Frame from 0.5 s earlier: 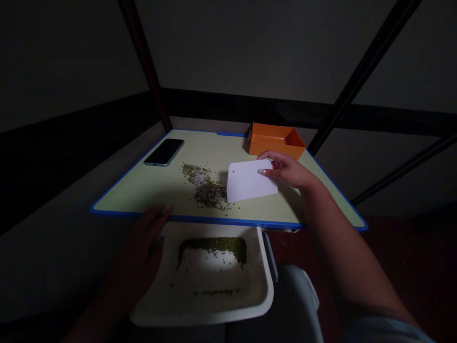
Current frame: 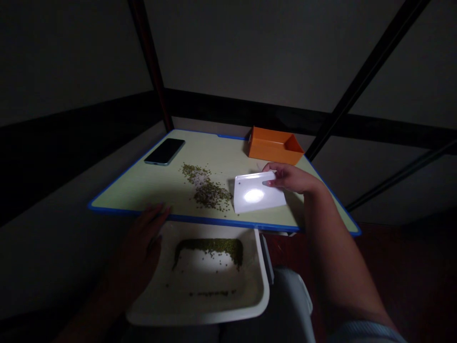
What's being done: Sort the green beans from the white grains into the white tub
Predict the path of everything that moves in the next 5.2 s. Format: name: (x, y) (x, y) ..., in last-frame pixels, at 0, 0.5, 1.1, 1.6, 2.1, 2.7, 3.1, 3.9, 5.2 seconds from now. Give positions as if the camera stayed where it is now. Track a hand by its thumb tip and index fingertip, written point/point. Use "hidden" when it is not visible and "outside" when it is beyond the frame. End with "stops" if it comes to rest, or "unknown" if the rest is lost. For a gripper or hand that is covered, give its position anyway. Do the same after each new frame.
white plastic scraper: (258, 192) (254, 198) (264, 191) (264, 199) (262, 199) (264, 198) (246, 189) (212, 187) (241, 172)
right hand: (264, 187)/(266, 179) (262, 196)/(263, 186) (273, 190)/(261, 176) (270, 196)/(261, 185) (269, 194)/(259, 183) (271, 194)/(262, 183) (257, 186)/(258, 178) (227, 182)/(227, 184) (253, 168)/(253, 159)

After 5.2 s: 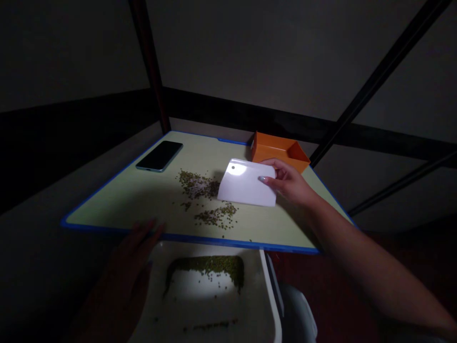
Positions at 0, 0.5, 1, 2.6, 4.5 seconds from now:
white plastic scraper: (247, 183) (280, 207) (267, 213) (261, 208) (273, 190)
right hand: (261, 180)/(260, 169) (286, 200)/(279, 188) (276, 206)/(268, 193) (270, 204)/(266, 191) (287, 189)/(284, 192)

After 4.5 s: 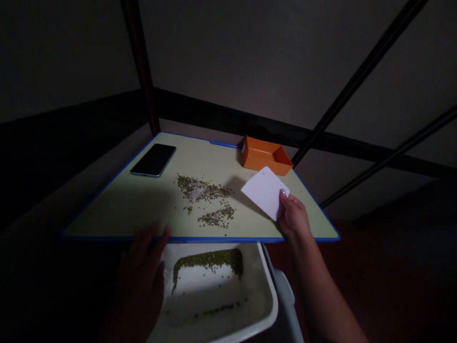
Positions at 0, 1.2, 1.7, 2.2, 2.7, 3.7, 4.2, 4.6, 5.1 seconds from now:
white plastic scraper: (266, 192) (261, 203) (261, 207) (259, 210) (258, 214) (265, 220) (259, 222) (260, 218) (254, 220)
right hand: (278, 192)/(275, 194) (273, 199)/(273, 191) (273, 202)/(274, 194) unknown

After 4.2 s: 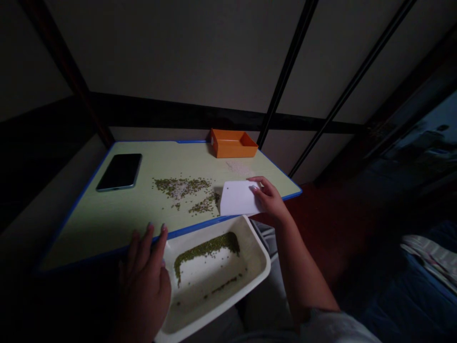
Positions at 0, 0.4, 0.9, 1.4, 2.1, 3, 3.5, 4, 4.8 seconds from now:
white plastic scraper: (241, 198) (241, 196) (237, 198) (236, 195) (234, 192) (235, 198) (234, 198) (230, 197) (235, 192)
right hand: (250, 188)/(249, 183) (251, 186)/(250, 182) (246, 188)/(244, 183) (246, 186)/(246, 181) (246, 184)/(245, 179) (243, 188)/(242, 183) (242, 189)/(241, 183) (241, 189)/(239, 182) (247, 185)/(246, 179)

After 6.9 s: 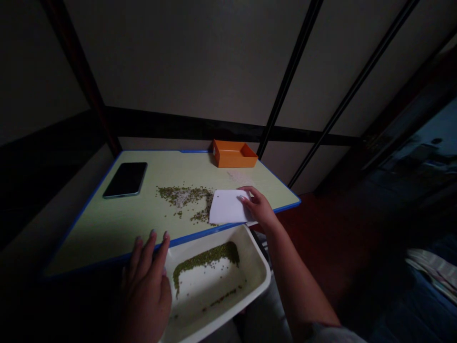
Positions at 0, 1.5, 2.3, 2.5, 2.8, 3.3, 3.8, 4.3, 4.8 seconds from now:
white plastic scraper: (231, 207) (233, 207) (242, 212) (235, 237) (224, 245) (232, 233) (233, 222) (243, 219) (234, 208)
left hand: (162, 267)/(171, 234) (162, 268)/(171, 235) (157, 272)/(170, 236) (158, 272)/(169, 235) (160, 269)/(170, 235) (161, 269)/(170, 235) (162, 267)/(171, 235) (161, 269)/(170, 235) (156, 275)/(169, 236)
right hand: (239, 198)/(239, 193) (242, 196)/(241, 192) (255, 214)/(258, 217) (251, 244)/(242, 242) (246, 256)/(228, 249) (250, 245)/(234, 235) (250, 237)/(234, 223) (254, 232)/(243, 221) (250, 209)/(249, 210)

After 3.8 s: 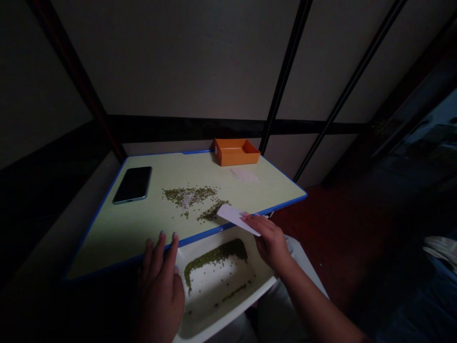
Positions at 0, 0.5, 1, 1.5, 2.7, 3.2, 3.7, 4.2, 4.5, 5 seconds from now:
white plastic scraper: (239, 219) (249, 216) (238, 206) (233, 214) (231, 213) (231, 214) (227, 214) (222, 218) (224, 222) (213, 228)
left hand: (173, 266)/(179, 235) (173, 268)/(178, 235) (168, 274)/(178, 236) stops
right hand: (257, 233)/(240, 220) (260, 228)/(248, 217) (255, 205)/(254, 206) (246, 210)/(249, 209) (244, 209)/(247, 209) (244, 209)/(247, 211) (241, 212)/(242, 211) (238, 215)/(236, 214) (240, 217)/(239, 218) (230, 234)/(218, 234)

